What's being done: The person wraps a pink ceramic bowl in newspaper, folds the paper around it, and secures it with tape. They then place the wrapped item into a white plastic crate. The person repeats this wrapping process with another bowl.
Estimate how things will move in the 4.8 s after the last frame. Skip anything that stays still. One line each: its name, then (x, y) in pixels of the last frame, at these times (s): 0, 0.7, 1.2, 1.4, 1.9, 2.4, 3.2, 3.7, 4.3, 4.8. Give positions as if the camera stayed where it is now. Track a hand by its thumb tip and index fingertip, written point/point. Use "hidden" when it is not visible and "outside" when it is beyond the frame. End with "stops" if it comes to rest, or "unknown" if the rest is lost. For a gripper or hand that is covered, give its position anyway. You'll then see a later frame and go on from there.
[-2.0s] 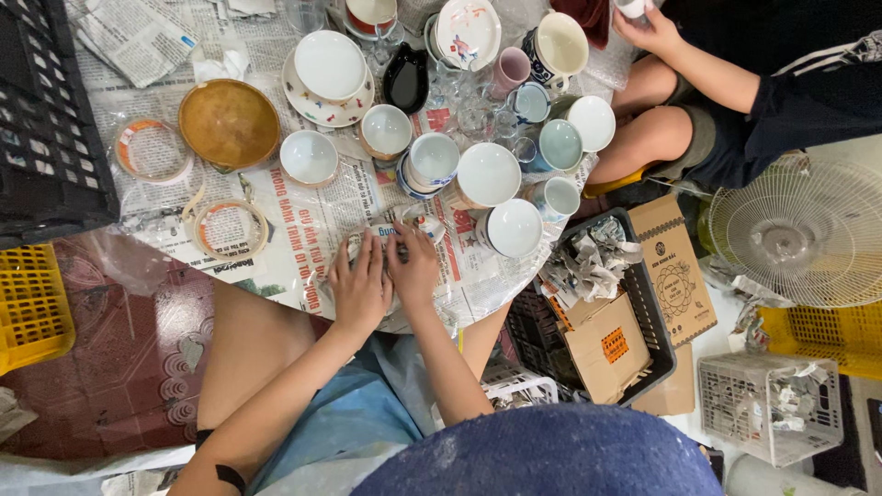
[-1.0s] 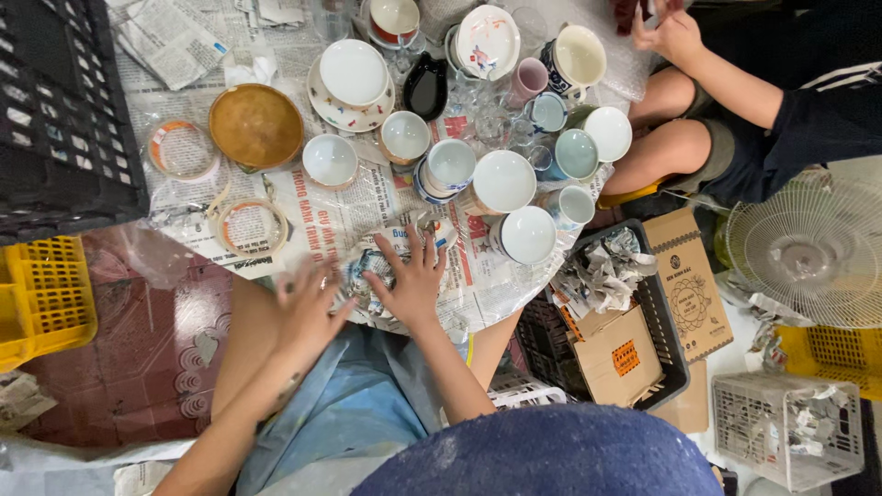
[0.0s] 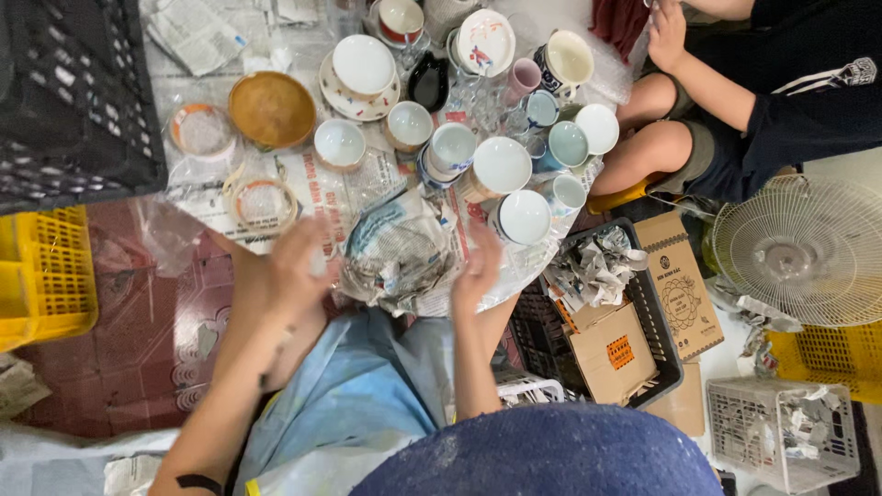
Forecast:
cream masking tape roll: (262, 204) (309, 291) (358, 336) (363, 358) (343, 314) (287, 317) (273, 344) (273, 348) (276, 354) (257, 204)
left hand: (339, 258)/(326, 225) (315, 330)/(309, 315) (358, 380)/(358, 359) (355, 401)/(359, 379) (339, 349)/(340, 330) (302, 339)/(314, 319) (320, 350)/(317, 340) (318, 366)/(317, 358) (323, 352)/(312, 349) (287, 204)/(290, 170)
right hand: (472, 254)/(470, 242) (373, 301)/(375, 263) (393, 317)/(389, 288) (391, 326)/(389, 324) (381, 322)/(383, 321) (358, 361)/(375, 344) (369, 352)/(407, 303) (328, 367)/(326, 344) (332, 353)/(336, 346) (435, 320)/(452, 302)

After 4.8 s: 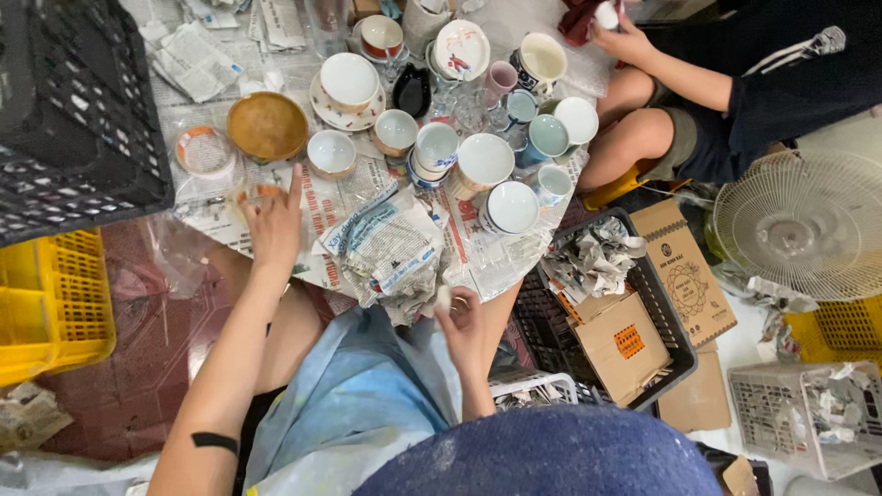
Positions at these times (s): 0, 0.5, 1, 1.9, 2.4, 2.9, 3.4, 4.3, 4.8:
newspaper-wrapped bowl: (386, 251) (386, 251) (390, 235) (389, 232) (389, 232) (385, 239) (379, 246) stops
cream masking tape roll: (262, 209) (263, 203) (263, 203) (263, 203) (263, 203) (263, 203) (263, 203) (279, 273) (283, 319)
strip of masking tape: (444, 296) (435, 292) (433, 276) (408, 250) (412, 252) (420, 256) (416, 264) stops
left hand: (290, 207)/(292, 174) (388, 269)/(377, 221) (400, 268)/(405, 253) (397, 260)/(395, 242) (402, 262)/(395, 255) (396, 265)/(395, 256) (266, 251)/(255, 233) (301, 300)/(295, 281) (318, 310)/(320, 304)
right hand: (436, 309)/(451, 291) (430, 306)/(433, 284) (428, 283)/(431, 265) (406, 253)/(419, 229) (407, 253)/(437, 215) (441, 256)/(453, 234) (438, 281)/(449, 270) (330, 340)/(331, 336) (340, 324)/(348, 336)

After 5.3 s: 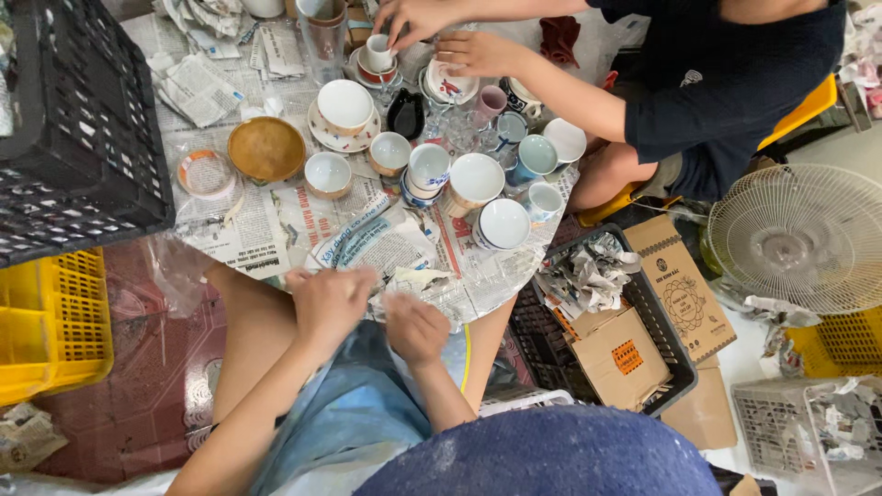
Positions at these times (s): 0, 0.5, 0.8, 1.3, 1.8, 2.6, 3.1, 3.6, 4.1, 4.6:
newspaper-wrapped bowl: (384, 254) (384, 254) (384, 254) (391, 277) (398, 275) (405, 275) (406, 279) (402, 273) (389, 274) (392, 273)
cream masking tape roll: (322, 287) (257, 235) (263, 244) stops
strip of masking tape: (390, 292) (422, 282) (419, 277) (400, 261) (401, 242) (395, 252) (393, 256) (388, 246) (374, 254) (383, 249)
left hand: (365, 276)/(369, 276) (295, 238)/(293, 206) (330, 231)/(316, 208) (372, 258)/(371, 242) (379, 276)/(388, 252) (384, 276)/(387, 260) (385, 270)/(385, 259) (383, 268)/(383, 259) (378, 256)/(359, 242) (380, 256)/(381, 245)
right hand: (382, 320)/(383, 323) (436, 280)/(440, 276) (435, 275)/(432, 277) (411, 261)/(405, 258) (400, 244)/(414, 216) (393, 249)/(407, 227) (398, 263)/(397, 242) (391, 247)/(394, 235) (386, 254)/(398, 243) (382, 246)/(402, 231)

